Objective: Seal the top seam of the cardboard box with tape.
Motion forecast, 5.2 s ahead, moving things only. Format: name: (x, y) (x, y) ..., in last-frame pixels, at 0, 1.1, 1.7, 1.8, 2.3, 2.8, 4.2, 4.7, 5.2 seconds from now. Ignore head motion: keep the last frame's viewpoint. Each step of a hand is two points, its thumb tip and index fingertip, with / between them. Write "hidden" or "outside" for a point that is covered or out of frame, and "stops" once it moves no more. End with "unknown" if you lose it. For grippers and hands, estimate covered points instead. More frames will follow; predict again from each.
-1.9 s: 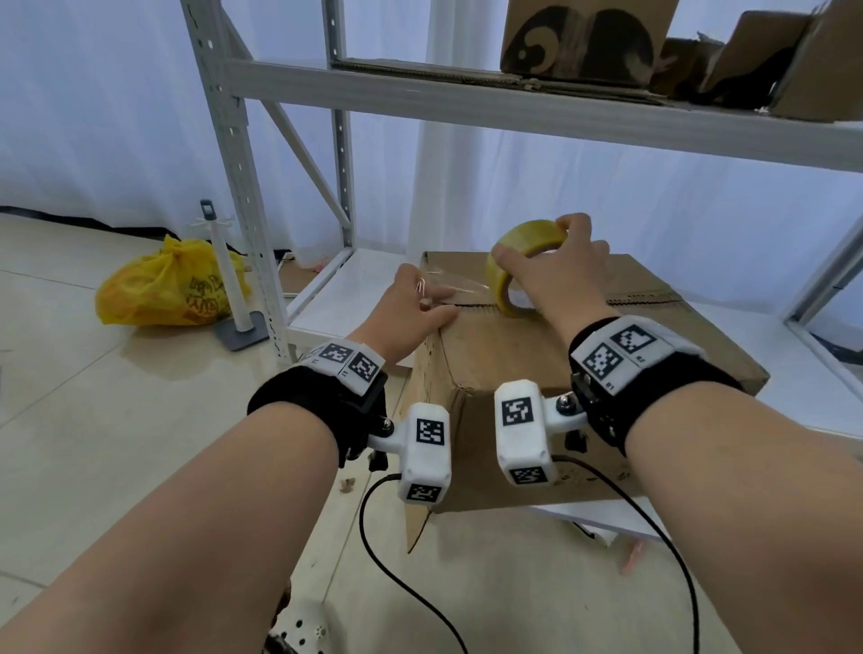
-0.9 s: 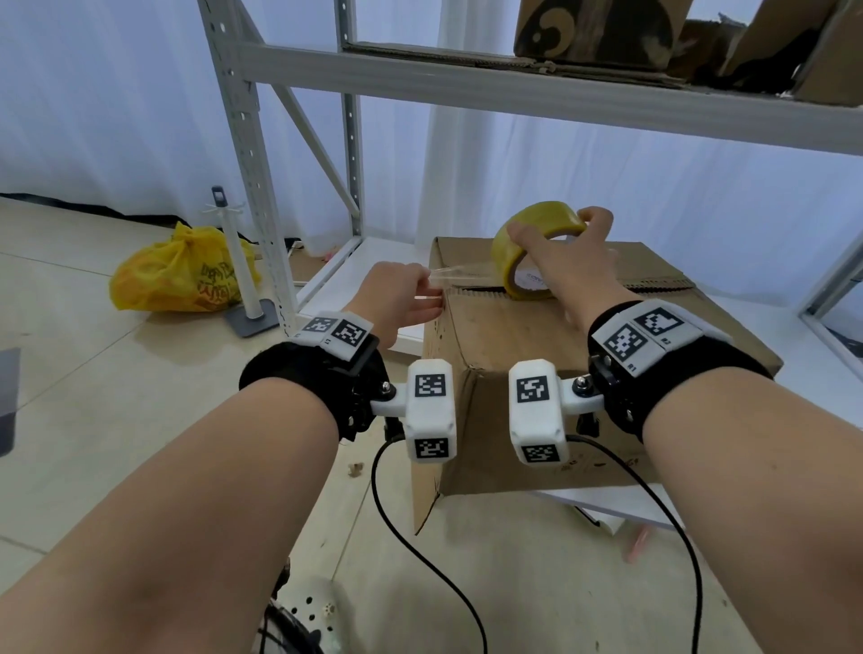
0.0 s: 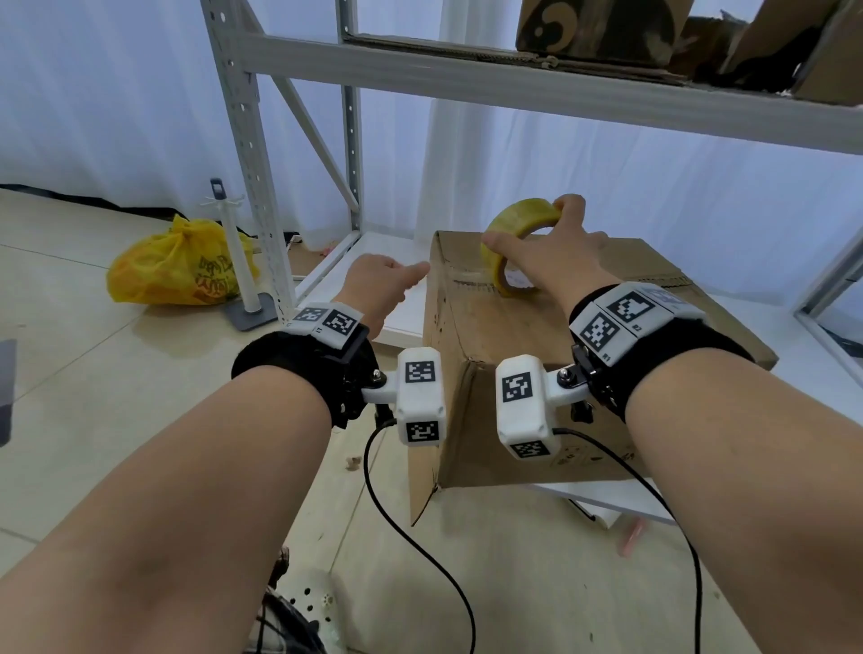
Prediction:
yellowish roll of clear tape: (523, 247) (521, 246) (520, 246) (522, 246) (522, 236) (572, 238) (568, 238) (580, 250) (581, 253)
left hand: (427, 261)/(414, 283) (438, 286)/(430, 313) (457, 262)/(451, 282) (469, 282)/(463, 303) (473, 284)/(457, 246) (479, 280)/(464, 250) (511, 288)/(482, 262) (514, 297)/(477, 261) (507, 297)/(472, 259)
right hand: (487, 233)/(553, 206) (487, 230)/(551, 204) (488, 231)/(552, 202) (498, 221)/(553, 202) (508, 204)/(559, 207) (536, 232)/(598, 196) (584, 247)/(642, 248) (607, 261)/(644, 195) (576, 208)/(614, 211)

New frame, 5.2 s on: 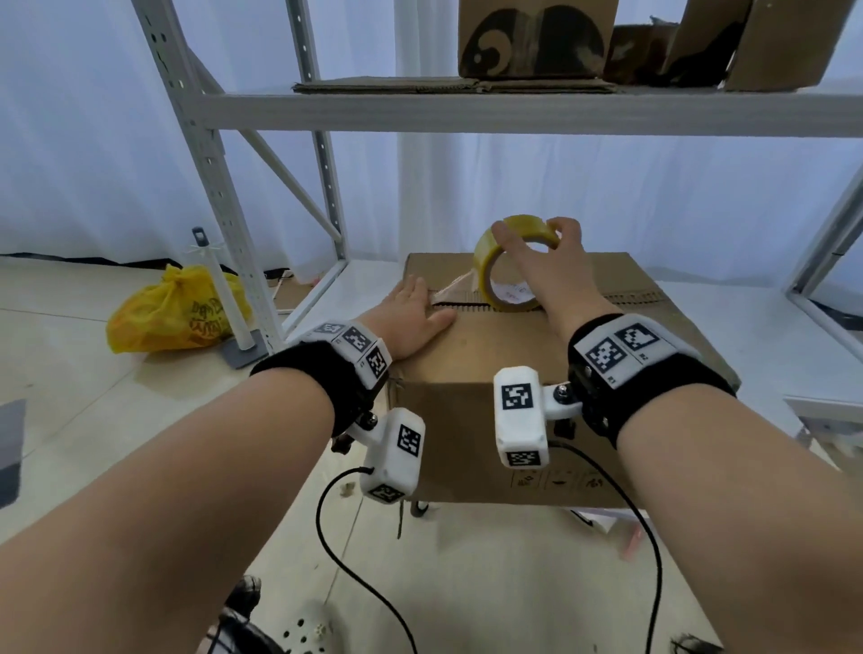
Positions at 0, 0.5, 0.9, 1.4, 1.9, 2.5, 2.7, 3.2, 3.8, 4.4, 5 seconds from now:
yellowish roll of clear tape: (516, 263) (487, 217) (527, 262) (526, 263) (530, 263) (509, 240) (561, 248) (575, 265) (572, 267) (576, 259) (551, 264)
left hand: (452, 313)/(420, 279) (447, 317)/(421, 280) (449, 321)/(431, 288) (477, 321)/(464, 298) (482, 320)/(449, 299) (491, 333)/(451, 291) (489, 332)/(450, 290) (492, 331)/(463, 301) (478, 328)/(437, 305) (518, 323)/(491, 291) (503, 316)/(470, 283)
right hand: (499, 223)/(545, 220) (462, 208)/(516, 170) (496, 260)/(545, 210) (505, 244)/(551, 217) (502, 245)/(563, 238) (479, 234)/(542, 204) (525, 256)/(588, 202) (538, 265)/(613, 224) (537, 274)/(605, 224) (580, 243)/(615, 265) (551, 252)/(566, 206)

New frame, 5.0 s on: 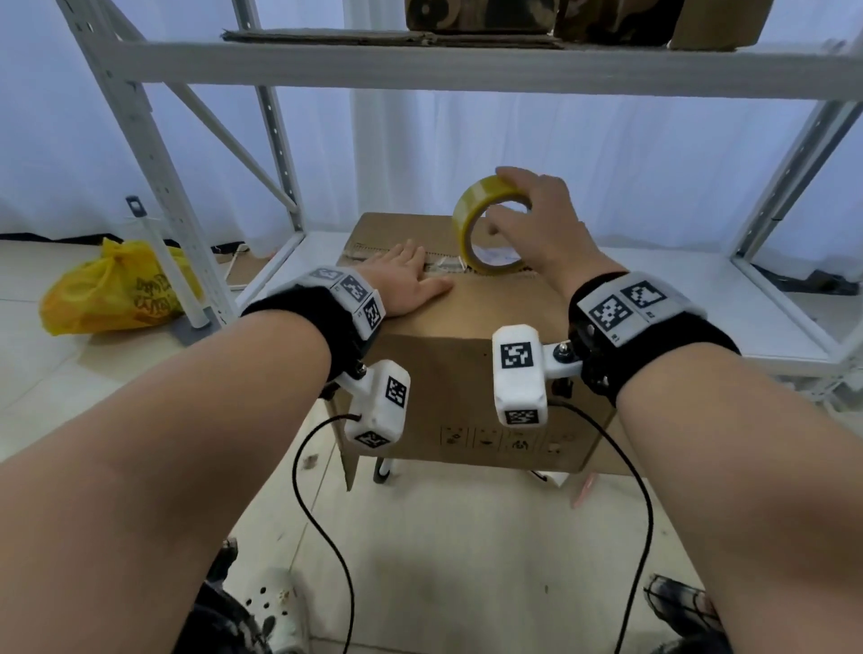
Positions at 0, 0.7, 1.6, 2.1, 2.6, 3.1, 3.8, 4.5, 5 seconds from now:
yellowish roll of clear tape: (494, 225) (521, 210) (528, 230) (529, 226) (515, 188) (554, 225) stops
left hand: (448, 280)/(417, 248) (448, 283)/(421, 246) (418, 276)/(401, 255) (475, 286)/(448, 256) (471, 288)/(447, 250) (518, 300)/(492, 262) (428, 278)/(406, 264) (446, 268)/(442, 258) (485, 280)/(461, 251)
right hand: (492, 212)/(507, 165) (481, 194)/(544, 162) (505, 196)/(553, 185) (505, 198)/(575, 188) (487, 179)/(556, 151) (518, 221)/(593, 184) (522, 226)/(600, 187) (522, 225)/(599, 188) (542, 195)/(597, 184)

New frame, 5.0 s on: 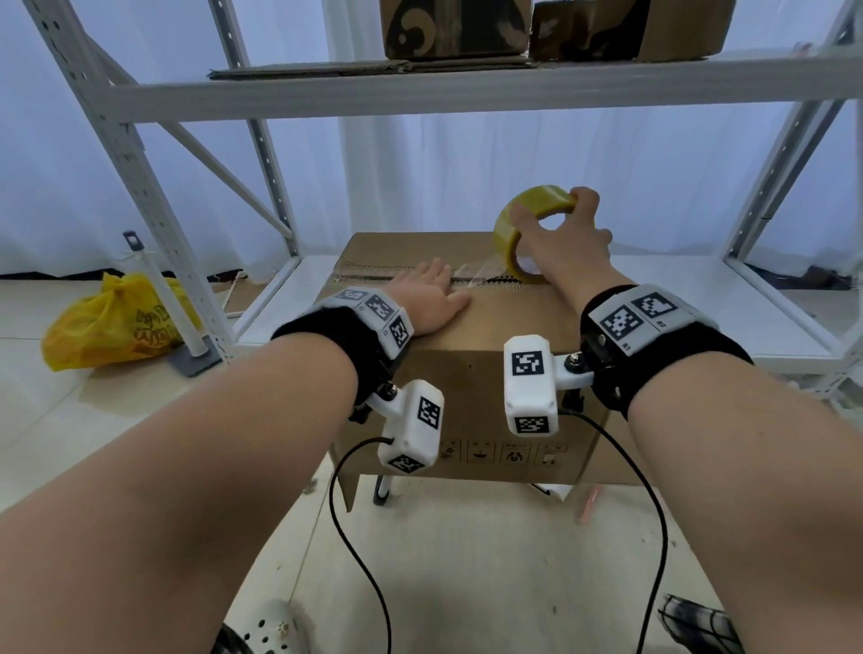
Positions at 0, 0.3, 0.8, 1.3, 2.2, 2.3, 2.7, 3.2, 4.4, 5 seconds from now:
yellowish roll of clear tape: (535, 233) (529, 234) (557, 229) (559, 230) (542, 231) (541, 233) (525, 201) (580, 232) (575, 234) (564, 232)
left hand: (467, 293)/(444, 267) (470, 294)/(458, 267) (471, 294)/(459, 268) (507, 291)/(496, 275) (476, 292)/(462, 269) (474, 292)/(462, 270) (473, 293)/(459, 267) (476, 289)/(470, 269) (523, 295)/(500, 267) (516, 299)/(489, 267)
right hand: (516, 208)/(571, 195) (495, 220)/(561, 215) (522, 240)/(597, 188) (523, 232)/(598, 198) (523, 210)/(578, 207) (527, 206)/(578, 212) (500, 184)/(564, 166) (544, 220)/(614, 199) (554, 199)/(607, 208) (547, 191)/(592, 214)

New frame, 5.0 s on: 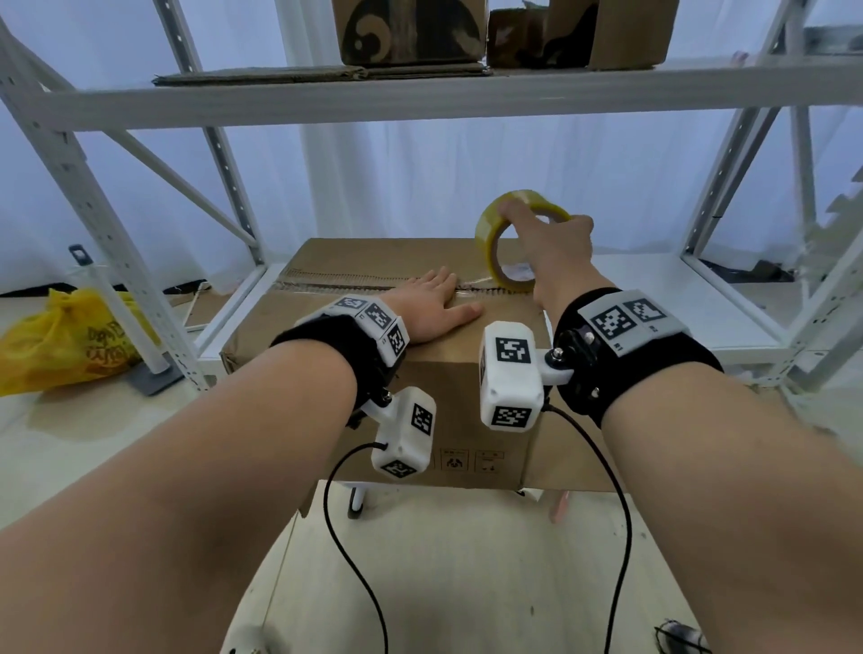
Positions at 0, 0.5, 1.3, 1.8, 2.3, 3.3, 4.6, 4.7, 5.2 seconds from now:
yellowish roll of clear tape: (522, 240) (574, 253) (582, 272) (581, 273) (592, 337) hidden (514, 396) stops
large brown cardboard box: (403, 356) (403, 356) (403, 356) (403, 356) (403, 356) (395, 358) (361, 386) (365, 378) (385, 354)
left hand: (477, 307)/(452, 275) (480, 310)/(456, 275) (501, 309)/(490, 281) (528, 310)/(501, 276) (527, 311)/(501, 278) (318, 301)/(305, 303) (383, 325)/(353, 309) (376, 319)/(355, 311) (381, 301)/(290, 309)
right hand: (503, 200)/(548, 222) (557, 217)/(604, 230) (566, 243)/(614, 257) (575, 239)/(613, 250) (578, 307)/(619, 314) (476, 292)/(492, 303) (443, 350)/(437, 366) (467, 313)/(462, 333) (465, 282)/(519, 256)

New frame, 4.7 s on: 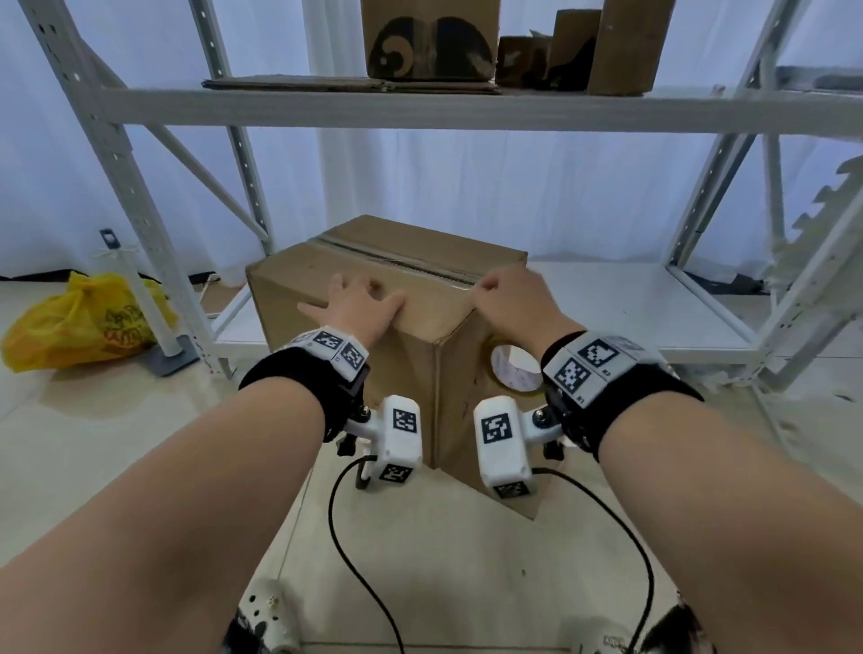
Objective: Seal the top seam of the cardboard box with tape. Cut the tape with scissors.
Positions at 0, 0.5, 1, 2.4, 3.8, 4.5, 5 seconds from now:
yellowish roll of clear tape: (515, 364) (515, 364) (515, 364) (515, 364) (453, 372) (456, 365) (456, 365)
large brown cardboard box: (398, 337) (407, 327) (445, 310) (453, 308) stops
left hand: (402, 295)/(381, 289) (406, 280)/(322, 287) (396, 245)/(365, 234) (462, 308)/(465, 266) (455, 332)/(440, 355) (479, 291)/(474, 315) (598, 354)/(598, 358)
right hand: (482, 289)/(476, 307) (477, 267)/(522, 250) (499, 262)/(537, 261) (478, 288)/(492, 269) (444, 316)/(443, 269) (523, 307)/(515, 279) (657, 389)/(657, 390)

